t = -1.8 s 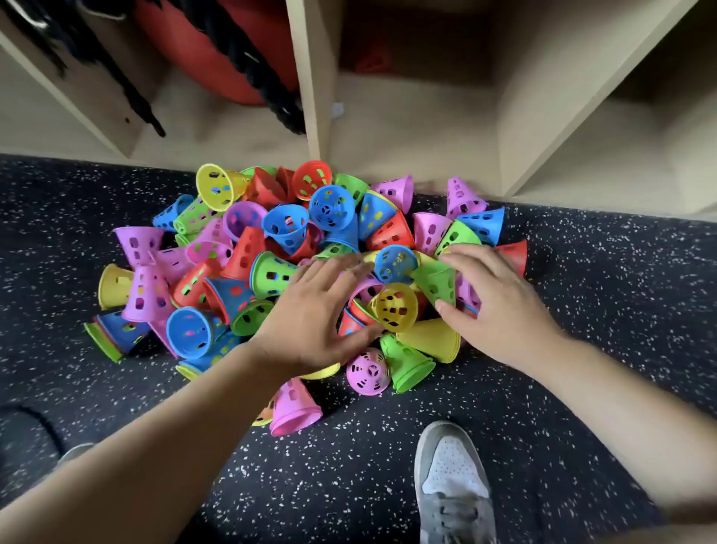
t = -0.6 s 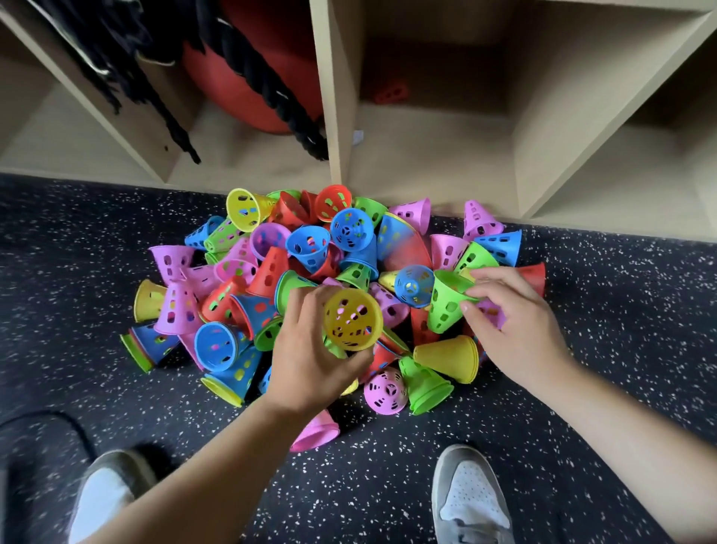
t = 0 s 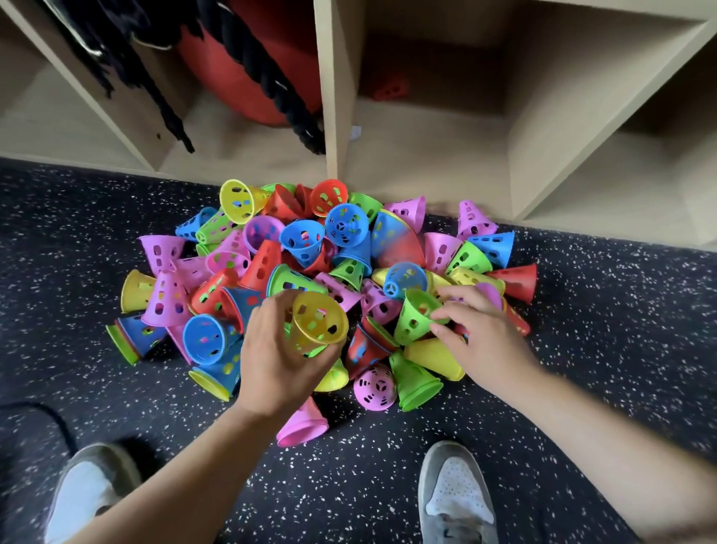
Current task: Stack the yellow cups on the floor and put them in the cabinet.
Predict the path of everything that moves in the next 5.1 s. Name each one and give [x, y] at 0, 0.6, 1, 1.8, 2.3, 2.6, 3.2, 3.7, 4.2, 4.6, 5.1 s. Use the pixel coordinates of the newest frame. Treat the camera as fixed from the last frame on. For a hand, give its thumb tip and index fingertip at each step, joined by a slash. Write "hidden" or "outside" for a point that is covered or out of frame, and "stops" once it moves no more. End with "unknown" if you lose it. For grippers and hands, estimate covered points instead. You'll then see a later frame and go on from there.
stack of yellow cups: [318, 321] [330, 319] [327, 318] [365, 312] [390, 309] [381, 316] [379, 321] [390, 305] stops
yellow perforated cup: [437, 285] [437, 285] [437, 285] [451, 266] hidden hidden hidden hidden hidden hidden hidden
yellow plastic cup: [435, 358] [435, 358] [435, 358] [435, 358] [435, 358] [442, 351] [448, 324] [404, 290] hidden hidden hidden
yellow perforated cup: [475, 279] [475, 279] [475, 279] [475, 279] [475, 279] [475, 279] [475, 279] [472, 285] [469, 292] [466, 284] [453, 277]
left hand: [338, 341]/[302, 297] [350, 338]/[320, 294] [347, 338]/[318, 294] [386, 332]/[358, 289] [412, 330]/[378, 280] [404, 335]/[372, 292] [400, 340]/[372, 295] [416, 325]/[380, 279] [405, 329]/[375, 286] [410, 324]/[378, 280] [407, 325]/[375, 280]
right hand: [435, 330]/[433, 324] [433, 323]/[434, 323] [467, 289]/[465, 275] [478, 260]/[472, 250] [480, 308]/[476, 292] [454, 359]/[460, 369] [463, 329]/[461, 328] [425, 315]/[422, 285] [493, 286]/[493, 286] [475, 288]/[488, 282] [463, 297]/[470, 279]

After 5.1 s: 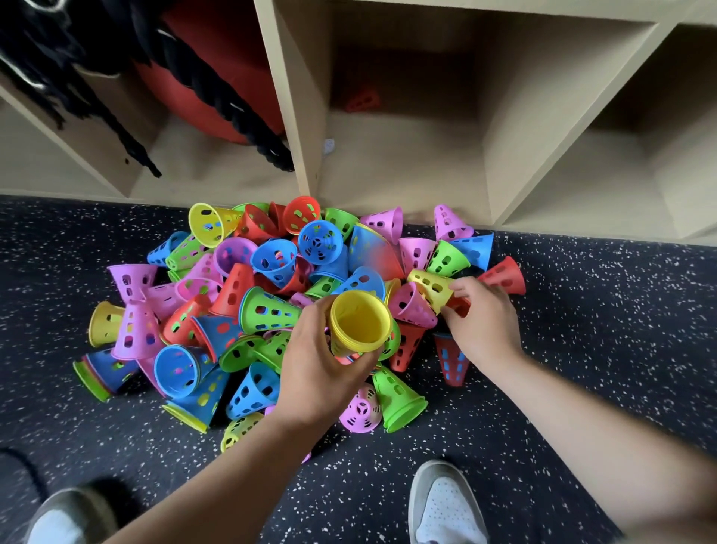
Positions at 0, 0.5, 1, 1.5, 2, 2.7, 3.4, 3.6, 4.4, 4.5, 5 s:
stack of yellow cups: [360, 324] [354, 325] [340, 316] [319, 308] [322, 311] [320, 287] [296, 274] [290, 275] [194, 262] [180, 267] [163, 270]
yellow perforated cup: [431, 288] [415, 272] hidden hidden hidden hidden hidden hidden hidden hidden hidden
yellow perforated cup: [392, 290] [392, 290] [392, 290] [387, 292] [383, 261] hidden hidden hidden hidden hidden hidden
yellow perforated cup: [212, 224] [212, 224] [212, 224] [212, 224] [212, 224] [212, 224] [212, 224] [212, 224] [212, 224] [208, 224] [186, 177]
left hand: [381, 346]/[346, 301] [376, 345]/[343, 305] [365, 333]/[329, 292] [347, 326]/[308, 287] [351, 330]/[308, 287] [344, 311]/[308, 271] [318, 295]/[285, 259] [315, 293]/[278, 260] [226, 281]/[175, 251] [210, 287]/[163, 257] [191, 282]/[145, 259]
right hand: [442, 310]/[449, 290] [444, 278]/[453, 267] [426, 283]/[422, 273] [385, 287]/[401, 298] [392, 280]/[396, 272] [395, 236]/[381, 226] [361, 235]/[365, 233] [369, 214]/[367, 214] [223, 206]/[195, 201] [217, 216]/[188, 218] [184, 191]/[181, 188]

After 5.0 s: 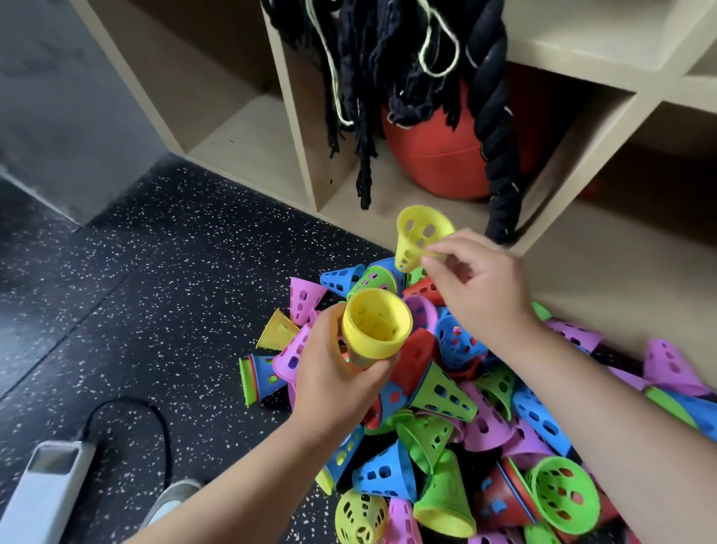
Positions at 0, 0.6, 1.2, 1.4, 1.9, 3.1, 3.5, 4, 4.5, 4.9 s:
stack of yellow cups: [376, 325] [409, 326] [436, 336] [449, 348] [492, 394] [528, 444] [542, 446] [564, 446] [478, 455] [368, 404]
yellow perforated cup: [278, 332] [278, 332] [281, 330] [295, 292] [509, 378] hidden hidden hidden hidden hidden
yellow perforated cup: [326, 480] [326, 480] [326, 480] [326, 480] [326, 480] [314, 432] [387, 353] hidden hidden hidden
blue perforated cup: [344, 453] [344, 453] [344, 453] [344, 453] [344, 453] [345, 421] hidden hidden hidden hidden
left hand: [399, 350]/[363, 307] [415, 357]/[381, 301] [269, 319]/[268, 325] [282, 293]/[285, 297] [474, 402]/[479, 366] [332, 452]/[332, 463] [394, 406]/[391, 394] [463, 439]/[478, 379] [487, 510]/[450, 412] [394, 454]/[350, 381]
right hand: [430, 257]/[427, 252] [390, 369]/[425, 298] [413, 372]/[447, 309] [426, 387]/[459, 320] [456, 432]/[498, 358] [496, 494]/[550, 413] [502, 494]/[570, 406] [527, 499]/[601, 401] [466, 540]/[514, 406] outside/[467, 513]

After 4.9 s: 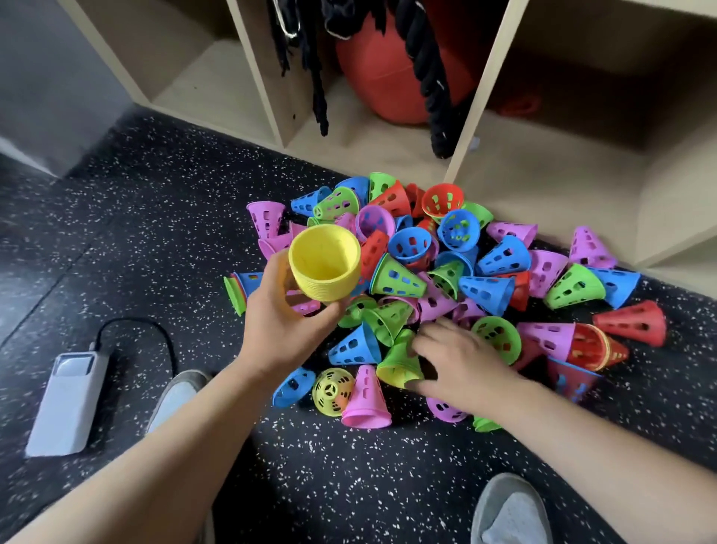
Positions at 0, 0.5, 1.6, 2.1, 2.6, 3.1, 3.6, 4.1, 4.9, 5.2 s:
stack of yellow cups: [325, 262] [328, 272] [314, 269] [304, 271] [317, 275] [405, 275] [473, 297] [504, 315] [479, 284] [463, 274]
yellow plastic cup: [399, 375] [418, 346] hidden hidden hidden hidden hidden hidden hidden hidden
green perforated cup: [401, 354] [419, 331] hidden [409, 354] stops
yellow perforated cup: [333, 391] [333, 391] [333, 391] [340, 385] [361, 396] [523, 261] hidden hidden hidden hidden
yellow perforated cup: [604, 349] [604, 349] [604, 349] [604, 349] [604, 349] [604, 349] [604, 349] [588, 326] [561, 285] [552, 274]
red perforated cup: [587, 347] [587, 347] [587, 347] [587, 347] [587, 347] [587, 347] [587, 347] [594, 348] [586, 295] [587, 279]
left hand: [348, 297]/[310, 248] [349, 302]/[314, 256] [333, 305]/[299, 260] [324, 304]/[290, 258] [339, 309]/[305, 261] [420, 312]/[391, 259] [488, 338]/[462, 282] [509, 356]/[492, 301] [498, 326]/[463, 271] [480, 312]/[450, 258]
right hand: [407, 387]/[416, 356] [435, 331]/[441, 331] [361, 358]/[366, 343] [339, 391]/[351, 372] [365, 407]/[365, 381] [544, 296]/[559, 273] [528, 360]/[530, 330] [604, 341]/[619, 345] [607, 277]/[611, 276] [595, 254]/[602, 245]

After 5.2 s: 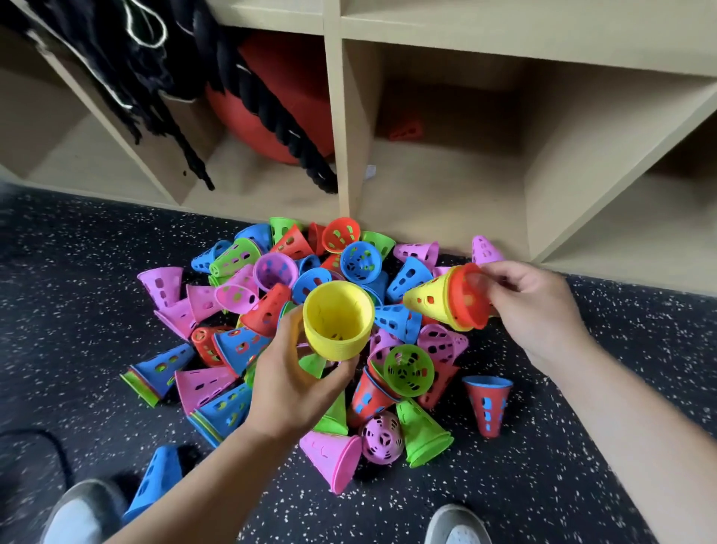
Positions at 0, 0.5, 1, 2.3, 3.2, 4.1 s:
stack of yellow cups: [338, 321] [357, 326] [279, 318] [130, 334] [71, 343] [233, 331]
yellow perforated cup: [432, 299] [365, 302] hidden hidden hidden hidden
red perforated cup: [467, 296] [403, 290] [458, 292] [429, 330] stops
blue perforated cup: [208, 427] [208, 427] [208, 427] [208, 427] [200, 419] [367, 292]
blue perforated cup: [227, 408] [227, 408] [227, 408] [227, 408] [228, 396] [352, 312]
yellow perforated cup: hidden hidden hidden [192, 440] hidden [352, 294]
left hand: [361, 357]/[324, 306] [376, 351]/[345, 301] [312, 355]/[272, 310] [183, 352]/[117, 328] [114, 365]/[65, 336] [259, 363]/[223, 312]
right hand: [465, 273]/[466, 265] [414, 264]/[416, 267] [474, 287]/[472, 290] [419, 305]/[412, 304] [238, 439]/[213, 444] [373, 300]/[388, 302]

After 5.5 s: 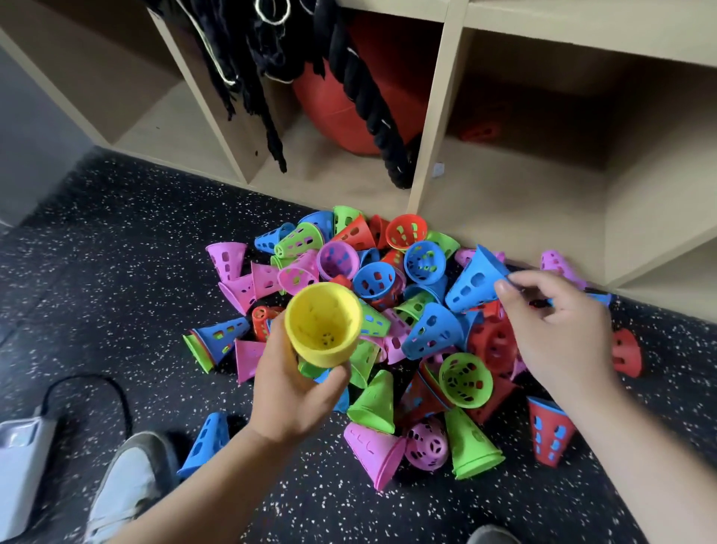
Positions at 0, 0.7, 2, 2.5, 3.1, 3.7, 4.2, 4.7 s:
stack of yellow cups: [324, 324] [209, 313] [236, 305] [270, 302] [220, 306] [213, 306] [247, 306] [304, 307]
blue perforated cup: [477, 280] [454, 286] [454, 286] [454, 286] [454, 286] [454, 286] hidden hidden
nested blue and red cups: hidden [289, 328] hidden hidden [241, 331] [241, 331] [241, 331] hidden
yellow perforated cup: hidden [285, 305] [355, 246] hidden hidden hidden hidden hidden
yellow perforated cup: hidden hidden [296, 357] [296, 357] [307, 354] [313, 342] [328, 284] [349, 277]
green perforated cup: hidden hidden hidden hidden hidden [311, 356] [364, 288] [362, 235]
left hand: [345, 359]/[317, 306] [243, 340]/[204, 306] [258, 336]/[229, 295] [295, 337]/[263, 286] [250, 340]/[220, 303] [254, 341]/[216, 298] [272, 341]/[241, 299] [321, 347]/[293, 296]
right hand: [501, 285]/[500, 281] [316, 312]/[296, 292] [385, 232]/[380, 237] [356, 253]/[346, 255] [348, 369]/[314, 344] [337, 370]/[335, 342] [374, 272]/[360, 273] [379, 232]/[372, 254]

